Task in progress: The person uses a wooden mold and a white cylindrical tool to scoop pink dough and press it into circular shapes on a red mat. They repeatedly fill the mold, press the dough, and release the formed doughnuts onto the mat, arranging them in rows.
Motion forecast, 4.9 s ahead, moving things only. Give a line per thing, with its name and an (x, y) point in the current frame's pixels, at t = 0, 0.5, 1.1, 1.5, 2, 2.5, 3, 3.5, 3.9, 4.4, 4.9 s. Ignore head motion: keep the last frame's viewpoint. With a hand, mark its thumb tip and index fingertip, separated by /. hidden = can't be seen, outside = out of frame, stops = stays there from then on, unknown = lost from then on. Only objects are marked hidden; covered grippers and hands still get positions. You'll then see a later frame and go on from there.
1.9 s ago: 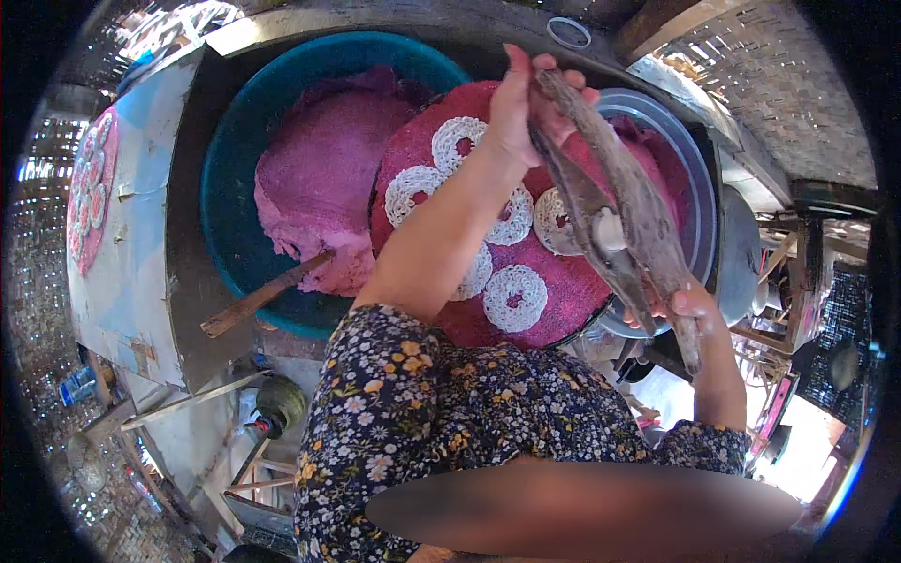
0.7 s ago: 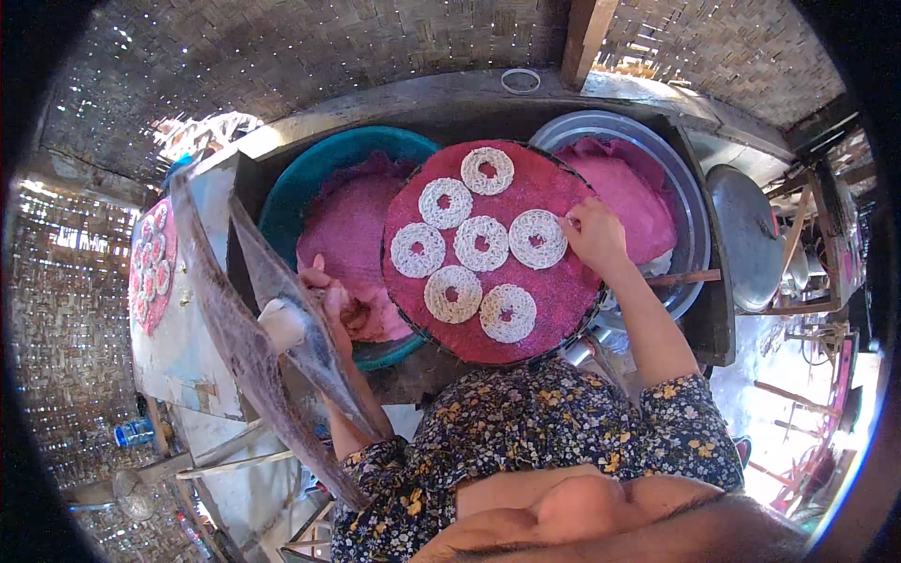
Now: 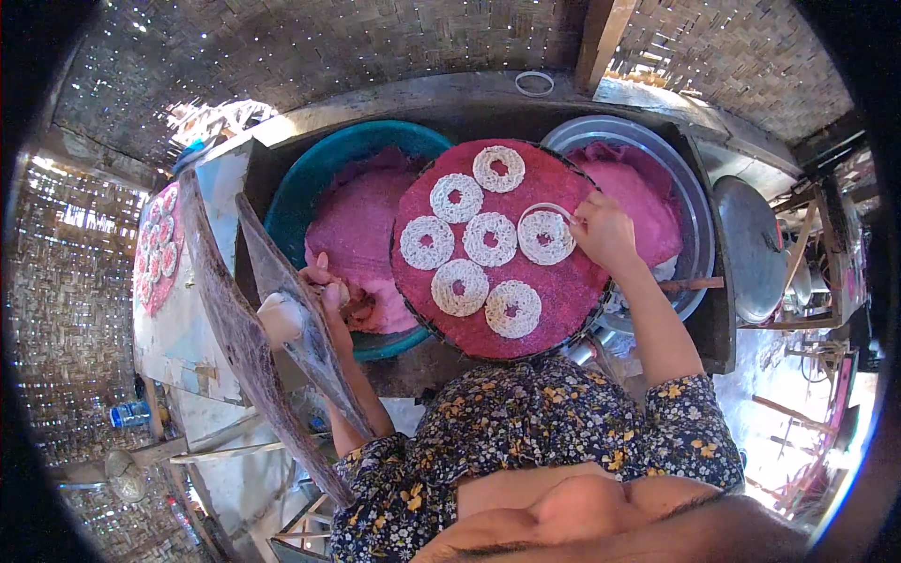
wooden press mold with metal cup: (300, 315) (301, 312) (369, 307) (584, 252) (598, 292) (577, 289) (585, 267) (561, 270) (577, 251) (588, 262) (593, 274)
wooden press handle with white plunger: (246, 338) (243, 332) (318, 288) (661, 234) (643, 260) (603, 257) (609, 253) (580, 251) (610, 233) (608, 246) (612, 260)
thin white plastic ring: (548, 231) (574, 294) stops
left hand: (337, 284)/(317, 270) (338, 287)/(319, 272) (394, 271)/(370, 247) (557, 242)/(575, 164) (521, 132)/(581, 140) (477, 154)/(527, 166) (500, 144)/(533, 166) (452, 132)/(524, 134) (452, 109)/(554, 98) (483, 131)/(542, 119) (501, 152)/(547, 148)
right hand: (576, 225)/(584, 222) (605, 285)/(612, 285) (592, 298)/(598, 271) (698, 334)/(609, 303) (702, 304)/(637, 330) (666, 311)/(629, 318) (663, 305)/(645, 292) (637, 317)/(615, 297) (667, 309)/(635, 285) (658, 287)/(642, 307) (665, 303)/(654, 321)

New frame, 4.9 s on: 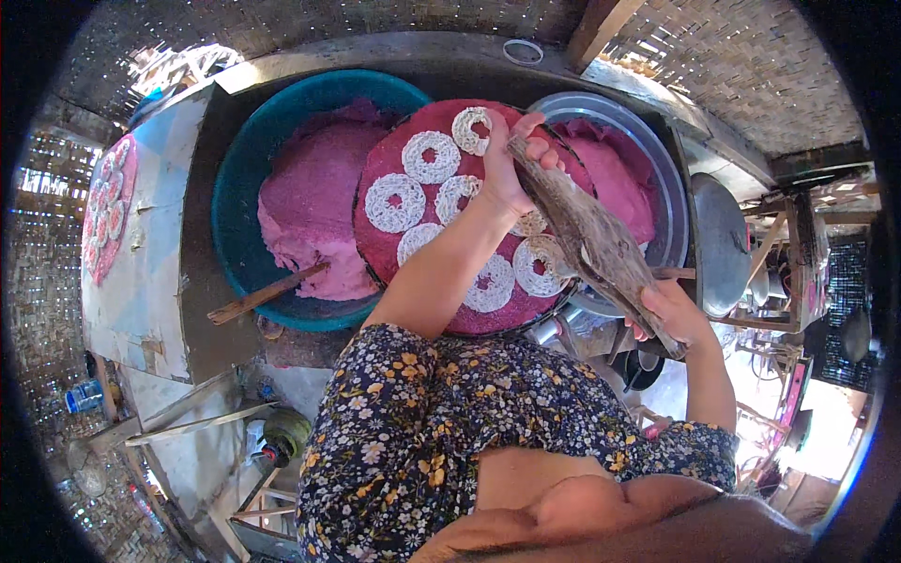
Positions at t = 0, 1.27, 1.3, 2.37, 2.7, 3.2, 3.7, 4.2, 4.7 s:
wooden press mold with metal cup: (574, 251) (288, 266) (289, 263) (279, 263) (284, 262) (294, 260) (309, 280) (315, 260) (578, 174)
wooden press handle with white plunger: (595, 239) (261, 299) (262, 296) (249, 293) (253, 290) (257, 288) (267, 308) (269, 281) (617, 179)
thin white plastic ring: (543, 266) (546, 265) (548, 266) (554, 150) (560, 154) (586, 205) stops
round tray with red mat: (474, 218) (474, 218) (474, 218) (474, 218) (474, 218) (471, 210) (476, 197) (468, 197) (468, 205)
left hand: (488, 112)/(539, 114) (318, 218)/(314, 226) (323, 217)/(319, 226) (306, 234)/(292, 231) (312, 235)/(300, 233) (315, 229)/(309, 233) (339, 237)/(332, 242) (353, 218)/(334, 206) (585, 187)/(589, 140)
right hand: (647, 289)/(629, 306) (569, 259)/(576, 262) (569, 260)/(576, 263) (564, 152)/(567, 153) (583, 152)/(587, 155) (589, 221)/(591, 215) (573, 272)/(581, 262) (535, 283)/(546, 288) (648, 244)/(596, 259)

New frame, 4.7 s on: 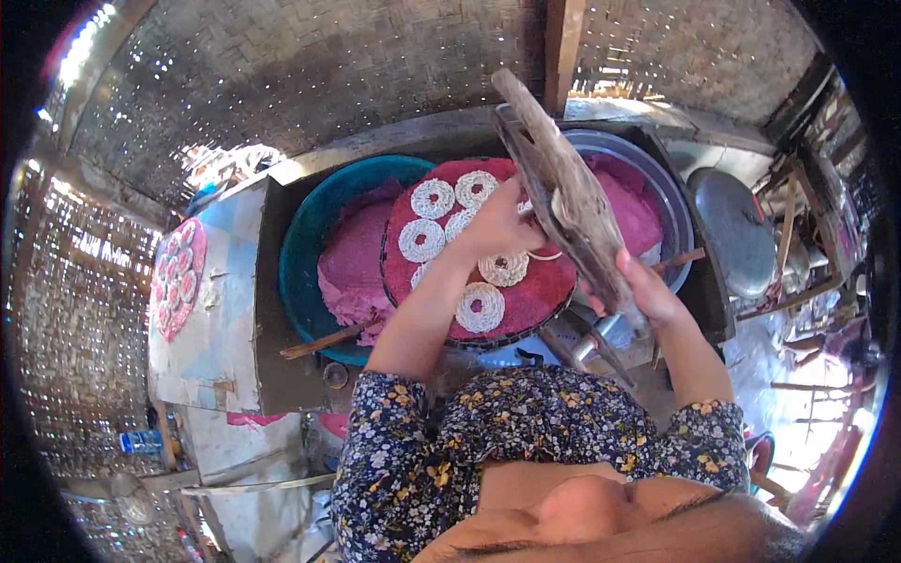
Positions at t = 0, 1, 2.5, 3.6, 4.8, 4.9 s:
wooden press mold with metal cup: (546, 204) (530, 231) (574, 210) hidden (342, 308) (310, 303)
wooden press handle with white plunger: (580, 197) (541, 212) (595, 188) (631, 296) (544, 246) (499, 261)
left hand: (552, 212)/(550, 173) (429, 148)/(464, 137) (546, 208)/(553, 214) (579, 324)/(574, 303) (341, 293)/(359, 253) (299, 314)/(322, 293)
right hand: (623, 245)/(586, 273) (584, 230)/(586, 258) (627, 228)/(617, 253) (566, 388)/(578, 354) (625, 260)/(625, 231) (647, 277)/(654, 259)

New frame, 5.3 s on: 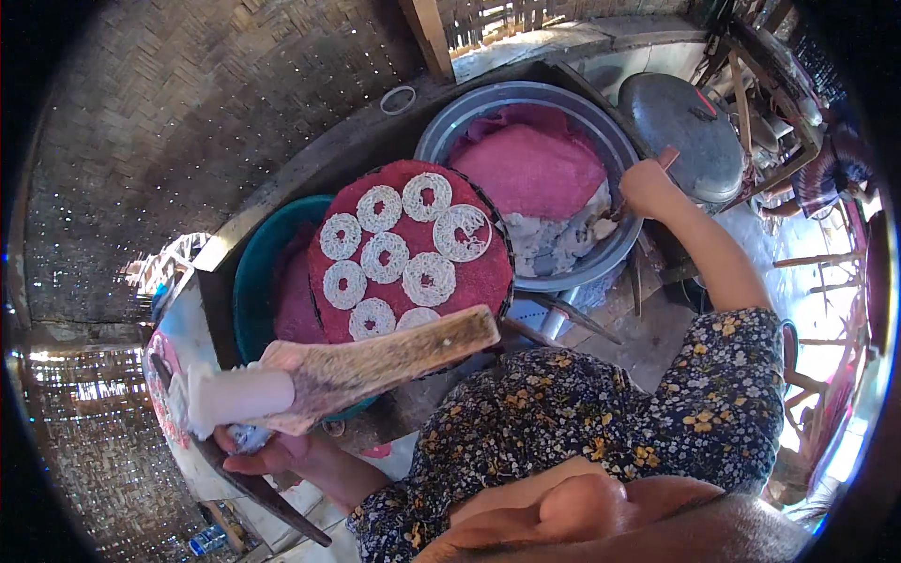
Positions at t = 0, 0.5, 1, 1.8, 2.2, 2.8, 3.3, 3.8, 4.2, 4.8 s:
wooden press mold with metal cup: (232, 453) (230, 444) (226, 461) (361, 315) (548, 221) (513, 209) (534, 224) (500, 212) (519, 233) (485, 218)
wooden press handle with white plunger: (345, 374) (344, 367) (344, 384) (490, 320) (589, 268) (562, 283) (568, 290) (557, 290) (552, 301) (545, 297)
wooden-handled spatula: (638, 187) (632, 201) (618, 205) (646, 192) (684, 178) (677, 186) (679, 179) (701, 183) (719, 165) (752, 206)
left hand: (223, 473)/(210, 425) (214, 453)/(205, 400) (222, 475)/(200, 428) (353, 261)/(369, 245) (562, 234)/(551, 189) (534, 212)/(515, 168) (551, 221)/(537, 188) (525, 215)/(521, 180) (530, 235)/(524, 194) (516, 230)/(514, 187)
right hand: (637, 202)/(638, 196) (632, 214)/(630, 211) (618, 221)/(616, 216) (658, 204)/(651, 195) (701, 182)/(685, 164) (649, 196)/(663, 181) (616, 215)/(628, 195) (687, 190)/(704, 171) (622, 207)/(629, 180) (691, 204)/(710, 177)

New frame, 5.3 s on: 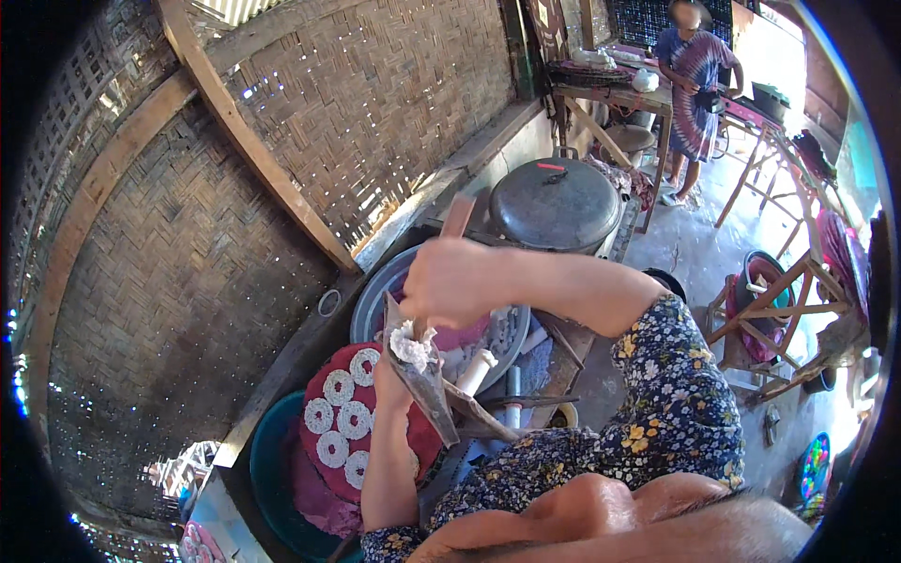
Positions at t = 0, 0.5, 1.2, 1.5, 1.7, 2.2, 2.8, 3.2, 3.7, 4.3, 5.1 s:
wooden press mold with metal cup: (417, 366) (419, 367) (395, 358) (420, 356) (417, 353) (408, 328) (394, 338) (295, 394) (319, 383) (339, 370) (278, 420)
wooden press handle with white plunger: (470, 397) (471, 397) (464, 395) (473, 389) (474, 392) (481, 359) (470, 369) (411, 385) (413, 361) (420, 355) (413, 395)
wooden-handled spatula: (441, 267) (430, 278) (435, 277) (425, 284) (420, 290) (447, 318) (448, 334) (529, 306) (479, 314) (484, 301) (503, 334)
left hand: (428, 353)/(420, 336) (430, 359)/(409, 336) (404, 344)/(400, 325) (431, 355)/(409, 332) (428, 348)/(412, 328) (416, 325)/(407, 313) (393, 334)/(389, 324) (323, 375)/(318, 373) (343, 362)/(326, 352) (339, 357)/(348, 348) (322, 412)/(306, 401)
right hand: (440, 320)/(436, 304) (450, 305)/(444, 289) (464, 276)/(466, 254) (440, 316)/(433, 298) (432, 329)/(427, 315) (450, 315)/(450, 303) (451, 329)/(455, 317) (515, 323)/(525, 309) (491, 313)/(497, 308) (500, 302)/(506, 294) (434, 331)/(420, 357)

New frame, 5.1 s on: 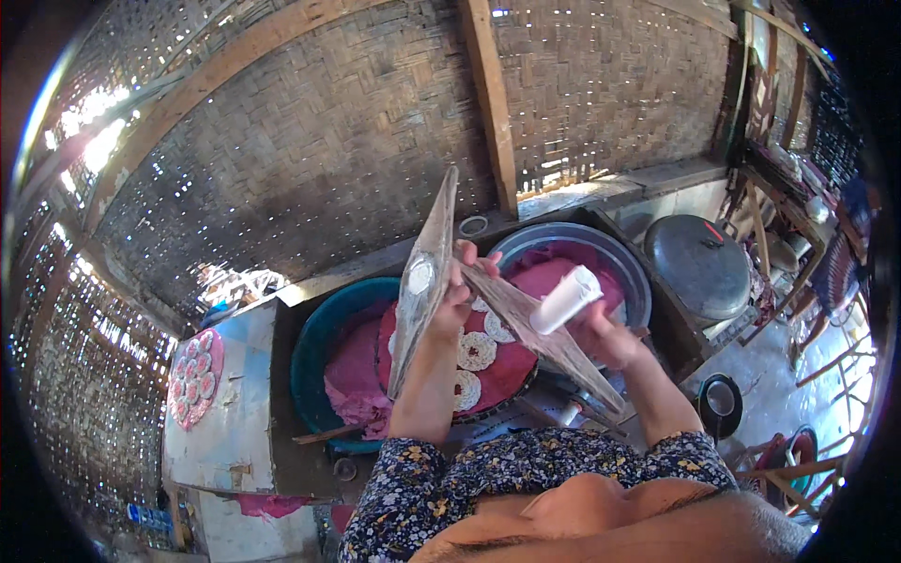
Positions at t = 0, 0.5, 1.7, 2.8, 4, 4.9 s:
wooden press mold with metal cup: (424, 277) (463, 323) (512, 319) (510, 319) (325, 492) hidden
wooden press handle with white plunger: (546, 332) (558, 279) (534, 229) (524, 291) (327, 505) (637, 416)
left hand: (472, 294)/(461, 278) (497, 346)/(496, 310) (443, 249)/(426, 161) (443, 254)/(453, 250) (370, 540)/(361, 525) (471, 437)/(467, 428)
right hand: (593, 294)/(557, 310) (552, 338)/(561, 237) (599, 280)/(541, 312) (571, 304)/(560, 320) (581, 452)/(598, 397) (661, 468)/(646, 430)

